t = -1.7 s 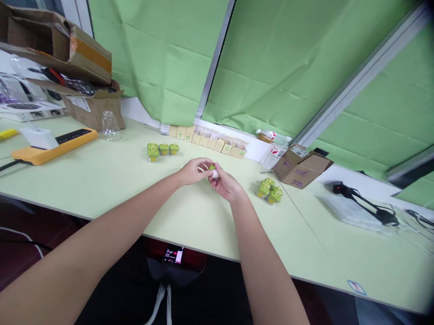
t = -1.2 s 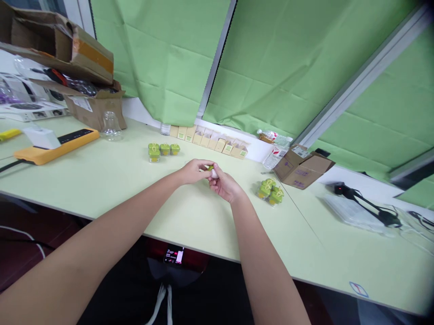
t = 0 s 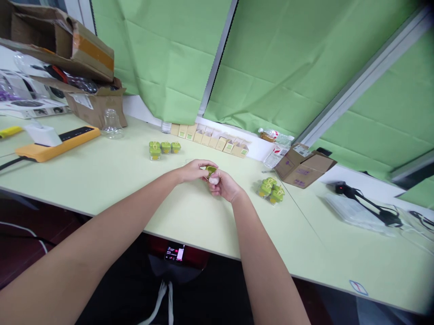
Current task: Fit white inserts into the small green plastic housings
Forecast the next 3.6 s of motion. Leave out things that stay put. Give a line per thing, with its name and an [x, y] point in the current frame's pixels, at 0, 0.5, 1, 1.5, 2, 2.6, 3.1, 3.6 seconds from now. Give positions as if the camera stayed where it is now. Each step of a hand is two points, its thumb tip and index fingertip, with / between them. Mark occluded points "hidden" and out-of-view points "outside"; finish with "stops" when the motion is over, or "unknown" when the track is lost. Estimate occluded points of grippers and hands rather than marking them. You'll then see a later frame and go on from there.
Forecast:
left hand: [210, 176]/[219, 168] [208, 170]/[212, 166] [206, 171]/[209, 167] [206, 170]/[210, 164] [208, 168]/[209, 153] [208, 164]/[201, 159] [210, 169]/[211, 171] [210, 168]/[210, 171]
right hand: [212, 177]/[211, 179] [211, 180]/[208, 175] [216, 182]/[216, 174] [219, 174]/[220, 170] [208, 163]/[205, 170] [211, 163]/[214, 165] [207, 167]/[210, 164] [209, 167]/[215, 163]

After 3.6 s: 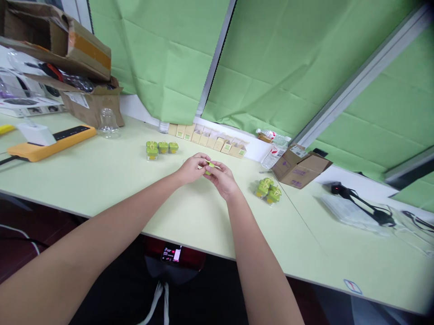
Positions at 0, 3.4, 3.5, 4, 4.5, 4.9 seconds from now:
small green plastic housing: [210, 168] [205, 183] stops
left hand: [208, 169]/[207, 171] [206, 172]/[207, 174] [206, 172]/[207, 172] [207, 166]/[208, 165] [210, 171]/[217, 164] [212, 185]/[213, 178]
right hand: [207, 167]/[213, 163] [159, 285]/[165, 283] [153, 316]/[162, 311] [212, 165]/[211, 167] [215, 165]/[217, 167] [227, 166]/[228, 168]

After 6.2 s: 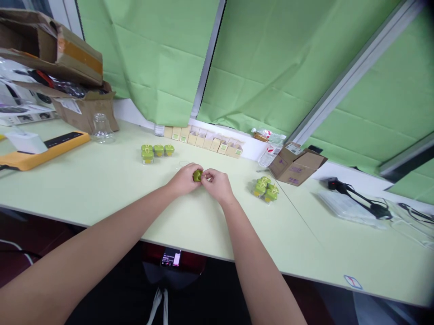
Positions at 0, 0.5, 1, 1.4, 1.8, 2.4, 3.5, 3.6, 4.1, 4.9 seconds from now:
small green plastic housing: [197, 175] [201, 176] [202, 175] [202, 174] [202, 174] [206, 173] [202, 174] [202, 173] [205, 172] [201, 170]
left hand: [199, 181]/[204, 173] [201, 181]/[209, 173] [201, 181]/[209, 173] [203, 183]/[207, 171] [206, 183]/[206, 169] [207, 177]/[206, 170] [202, 174]/[202, 170] [203, 173]/[202, 169] [205, 171]/[206, 169] [200, 168]/[203, 168]

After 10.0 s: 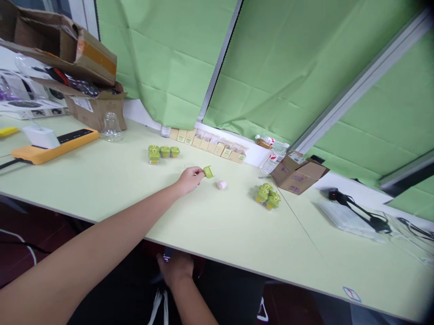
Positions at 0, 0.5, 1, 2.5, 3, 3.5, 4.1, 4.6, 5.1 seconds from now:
white insert: [222, 185] [222, 185] [225, 178] [219, 176] [221, 179] [229, 181] [218, 180] stops
right hand: [159, 256]/[167, 254] [225, 173]/[231, 171] [218, 176]/[222, 178] [221, 177]/[221, 172] [223, 176]/[222, 176] [233, 179]/[229, 178] [216, 179]/[219, 176] [214, 179]/[216, 175] [214, 181]/[215, 174]

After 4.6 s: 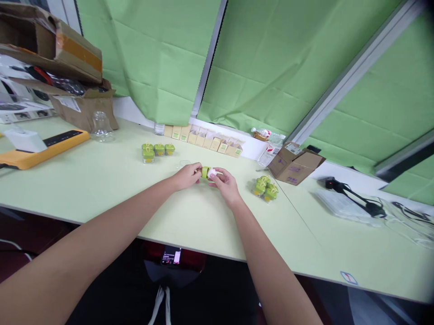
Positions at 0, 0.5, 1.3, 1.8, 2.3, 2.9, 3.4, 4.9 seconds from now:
white insert: [212, 173] [212, 174] [210, 170] [210, 170] [210, 172] [209, 171] [207, 169] [203, 169]
left hand: [201, 174]/[201, 175] [201, 173]/[203, 175] [202, 174]/[203, 174] [209, 165]/[211, 169] [208, 166]/[211, 170] [207, 166]/[211, 169] [207, 164]/[211, 169] [202, 159]/[208, 166]
right hand: [211, 175]/[213, 170] [211, 176]/[211, 169] [205, 181]/[210, 167] [207, 177]/[211, 169] [207, 178]/[209, 170] [206, 178]/[208, 171] [206, 177]/[207, 166] [207, 173]/[210, 171]

